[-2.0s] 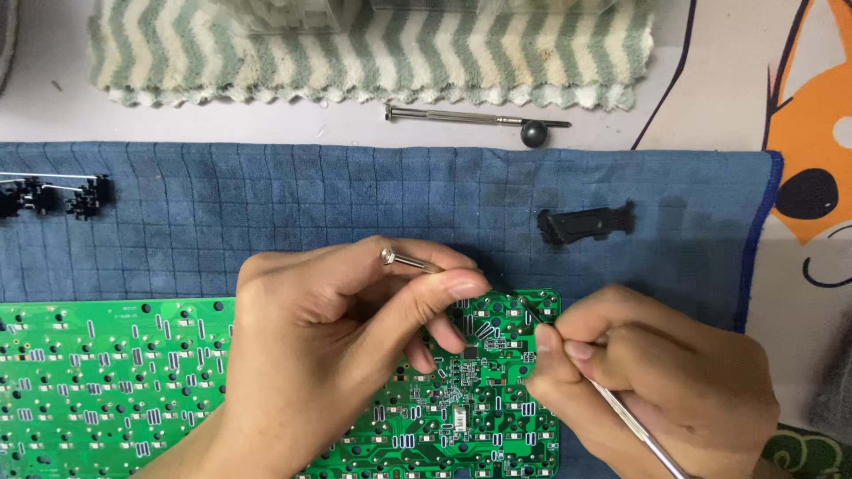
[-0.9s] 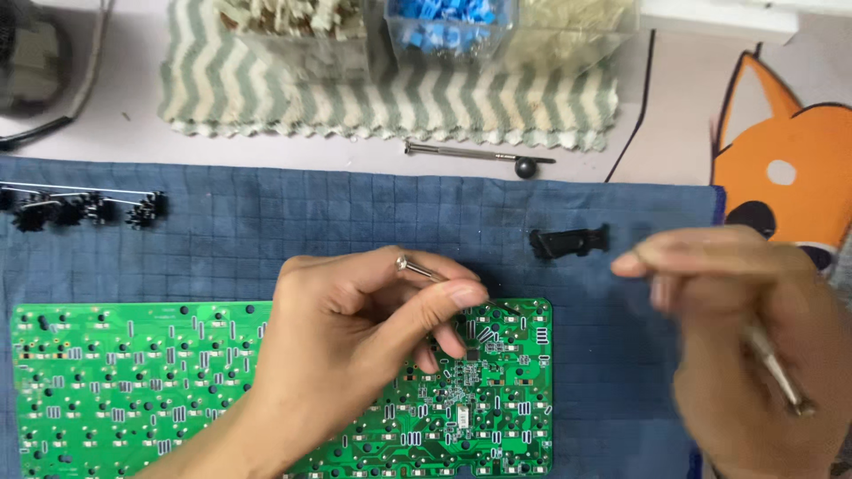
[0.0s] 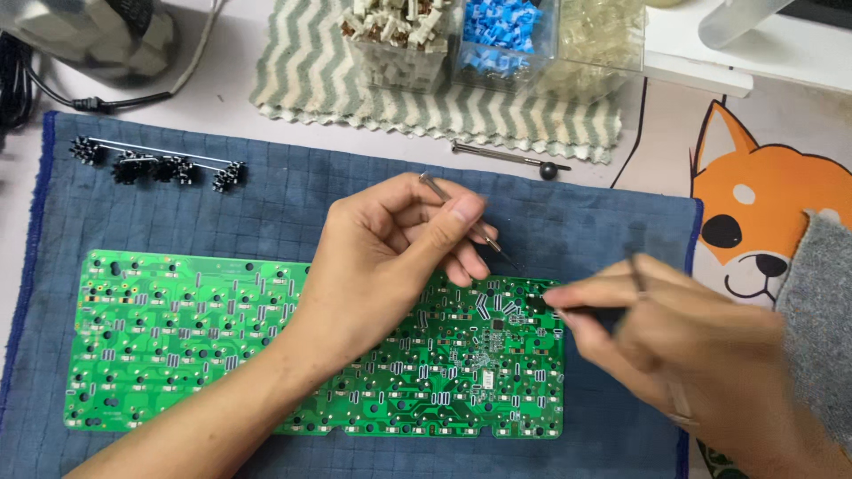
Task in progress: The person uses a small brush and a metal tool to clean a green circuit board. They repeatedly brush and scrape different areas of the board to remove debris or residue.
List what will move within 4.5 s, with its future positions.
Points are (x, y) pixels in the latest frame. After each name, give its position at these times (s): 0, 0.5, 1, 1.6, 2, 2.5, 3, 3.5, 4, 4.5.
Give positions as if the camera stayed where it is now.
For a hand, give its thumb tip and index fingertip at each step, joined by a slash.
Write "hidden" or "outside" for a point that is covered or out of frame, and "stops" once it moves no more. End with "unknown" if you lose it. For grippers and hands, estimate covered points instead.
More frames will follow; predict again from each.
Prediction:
small black brush: (575, 309) (620, 216) (599, 221) stops
silver precision screwdriver: (467, 220) (494, 251) (516, 270) (518, 263) (513, 259) (511, 260) (514, 261) stops
silver flat-tip precision screwdriver: (660, 335) (740, 240) (672, 294) (630, 339) (625, 352) (621, 344) (620, 346) (621, 339) stops
left hand: (476, 206)/(482, 224) (510, 255)/(483, 256) (535, 286)/(503, 285) (526, 276)/(517, 277) (520, 270)/(512, 272) (518, 271)/(506, 272) (521, 275)/(506, 272) (520, 279)/(508, 274) stops
right hand: (570, 309)/(637, 350) (647, 220)/(709, 278) (628, 277)/(647, 267) (572, 306)/(619, 326) (573, 310)/(609, 345) (569, 296)/(605, 337) (566, 303)/(591, 333) (565, 298)/(623, 333) (564, 300)/(630, 328) (566, 295)/(630, 332)

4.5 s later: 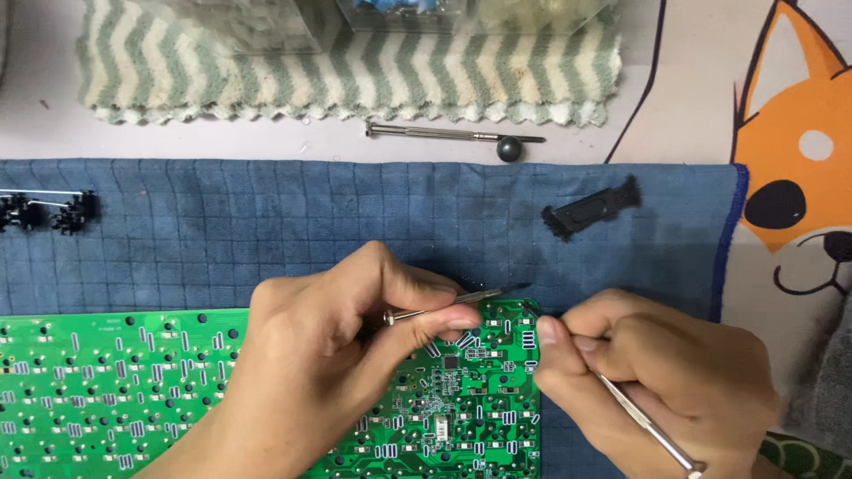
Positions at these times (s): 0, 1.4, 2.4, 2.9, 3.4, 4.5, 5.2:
small black brush: (591, 209) (591, 209) (591, 209) (591, 209) (591, 209) (645, 311) (590, 320)
silver precision screwdriver: (457, 302) (463, 301) (462, 301) (463, 301) (462, 300) (388, 283) (398, 290)
silver flat-tip precision screwdriver: (611, 387) (614, 392) (612, 390) (612, 392) (609, 389) (762, 419) (701, 428)
left hand: (461, 329)/(446, 316) (468, 326)/(447, 312) (469, 325)/(441, 315) (469, 326)/(441, 316) (468, 328)/(447, 314) (404, 293)/(419, 276) (412, 302)/(446, 259)
right hand: (540, 322)/(623, 383) (540, 331)/(631, 384) (540, 322)/(628, 384) (544, 328)/(628, 389) (542, 323)/(623, 384) (592, 344)/(734, 438) (537, 360)/(681, 467)

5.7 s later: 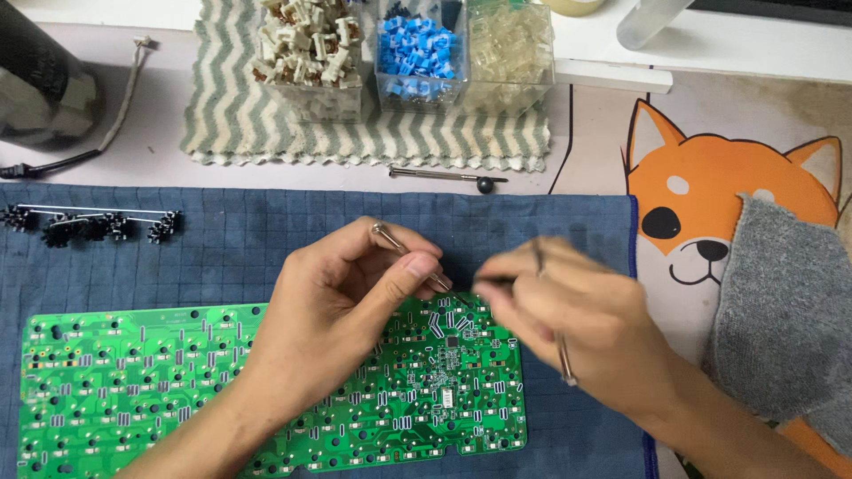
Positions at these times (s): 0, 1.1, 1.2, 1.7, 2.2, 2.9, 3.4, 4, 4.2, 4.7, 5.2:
small black brush: (495, 285) (539, 212) stops
silver precision screwdriver: (417, 262) (457, 294) (459, 289) (458, 286) (456, 284) (450, 282) (452, 284) (453, 290) stops
silver flat-tip precision screwdriver: (554, 314) (601, 319) (616, 329) (588, 348) (576, 348) (580, 350) (575, 344) (579, 345) stops
left hand: (429, 265)/(437, 264) (468, 306)/(469, 297) (467, 300)/(473, 295) (463, 292)/(467, 290) (458, 289)/(465, 290) (455, 288)/(462, 288) (456, 290)/(464, 288) (458, 303)/(447, 296) (460, 302)/(449, 297) (453, 305)/(444, 298) (453, 307)/(445, 296)
right hand: (481, 292)/(514, 310) (540, 319)/(591, 324) (549, 317)/(602, 320) (531, 328)/(569, 333) (525, 317)/(566, 334) (522, 319)/(578, 340) (518, 316)/(583, 338) (524, 313)/(582, 338) (522, 313)/(590, 333) stops

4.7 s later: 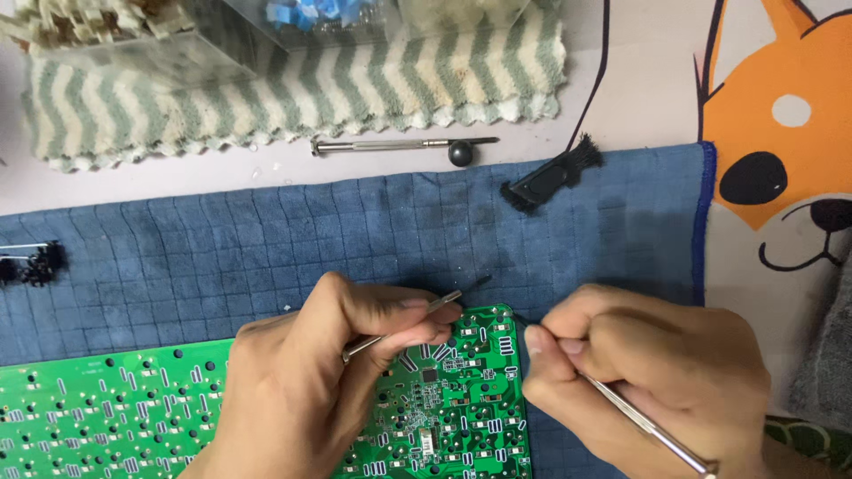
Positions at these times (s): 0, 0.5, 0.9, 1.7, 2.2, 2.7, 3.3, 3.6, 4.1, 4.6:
small black brush: (550, 177) (550, 177) (550, 177) (550, 177) (550, 177) (550, 177) (550, 177) (570, 186) (569, 320) (529, 331)
silver precision screwdriver: (417, 317) (416, 315) (421, 315) (421, 314) (422, 313) (423, 313) (402, 325) (376, 323) (323, 324) (332, 324)
silver flat-tip precision screwdriver: (611, 395) (613, 392) (611, 394) (612, 391) (615, 393) (616, 396) (799, 272) (659, 227) (651, 438) (589, 420)
left hand: (417, 339)/(408, 324) (419, 338)/(410, 318) (426, 341)/(417, 316) (426, 339)/(416, 320) (427, 338)/(421, 319) (431, 339)/(421, 320) (412, 342)/(403, 326) (367, 330)/(384, 330) (317, 327)/(323, 324) (339, 333)/(329, 336)
right hand: (529, 331)/(623, 384) (526, 331)/(615, 379) (528, 331)/(629, 386) (530, 328)/(619, 378) (529, 333)/(626, 381) (535, 332)/(618, 385) (751, 221)/(651, 237) (539, 220)/(632, 277) (508, 360)/(621, 477) (492, 361)/(586, 443)

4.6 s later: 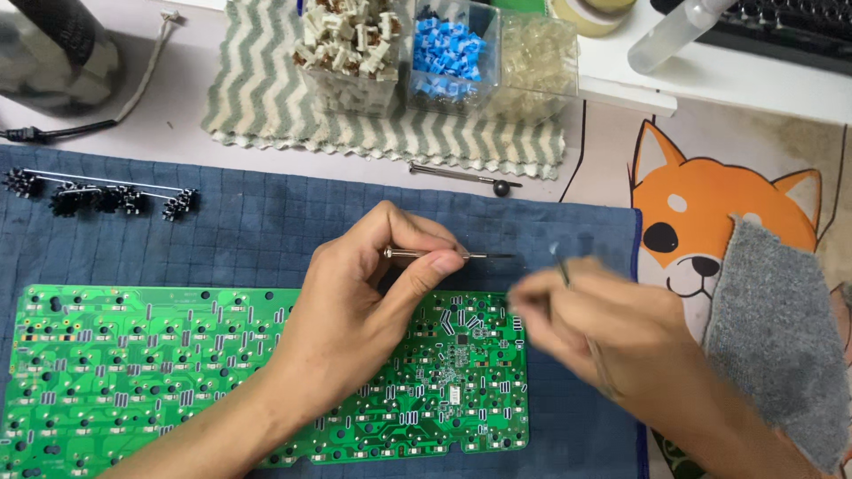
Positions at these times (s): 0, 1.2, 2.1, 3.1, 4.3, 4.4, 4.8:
small black brush: (538, 306) (566, 216) stops
silver precision screwdriver: (449, 254) (473, 304) stops
silver flat-tip precision screwdriver: (587, 333) (610, 286) (591, 325) stops
left hand: (454, 259)/(443, 264) (488, 318)/(482, 319) (480, 309)/(478, 317) stops
right hand: (522, 310)/(588, 340) (576, 282)/(565, 284) (552, 321)/(576, 319) (555, 312)/(578, 308) (558, 309)/(577, 309) (555, 314)/(568, 305) (554, 309)/(566, 309)

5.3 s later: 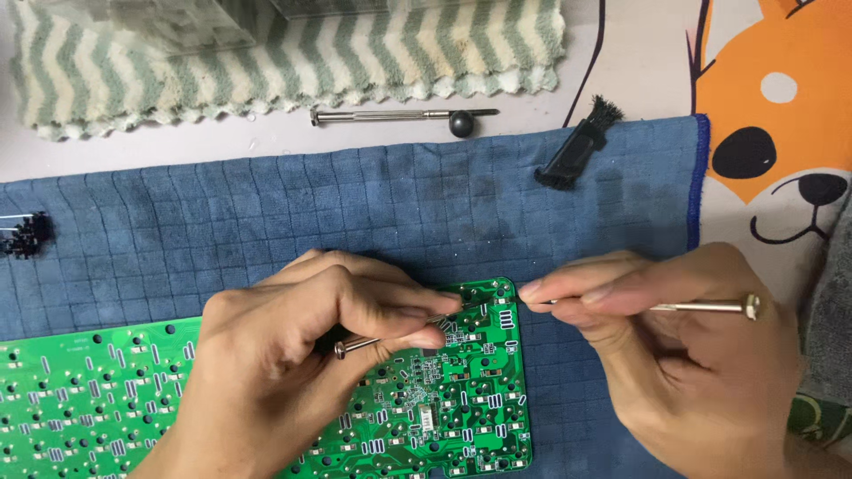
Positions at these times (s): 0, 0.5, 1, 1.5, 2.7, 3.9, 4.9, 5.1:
small black brush: (576, 145) (576, 145) (576, 145) (576, 145) (576, 145) (580, 265) (505, 257) (533, 230)
silver precision screwdriver: (403, 329) (402, 328) (402, 328) (392, 321) (364, 302) (323, 285) (280, 238) (274, 244)
silver flat-tip precision screwdriver: (635, 305) (627, 308) (626, 309) (688, 280) (694, 293) (666, 313) (621, 218) (692, 197)
left hand: (422, 342)/(429, 343) (422, 343)/(425, 342) (417, 339)/(425, 339) (411, 341)/(407, 340) (373, 320)/(405, 294) (328, 288)/(337, 288) (259, 229)/(301, 221) (252, 232)/(290, 229)
right hand: (581, 298)/(610, 297) (574, 290)/(598, 300) (567, 299)/(596, 301) (642, 251)/(620, 305) (627, 272)/(652, 278) (535, 280)/(622, 377) (486, 282)/(599, 353) (521, 244)/(627, 334)

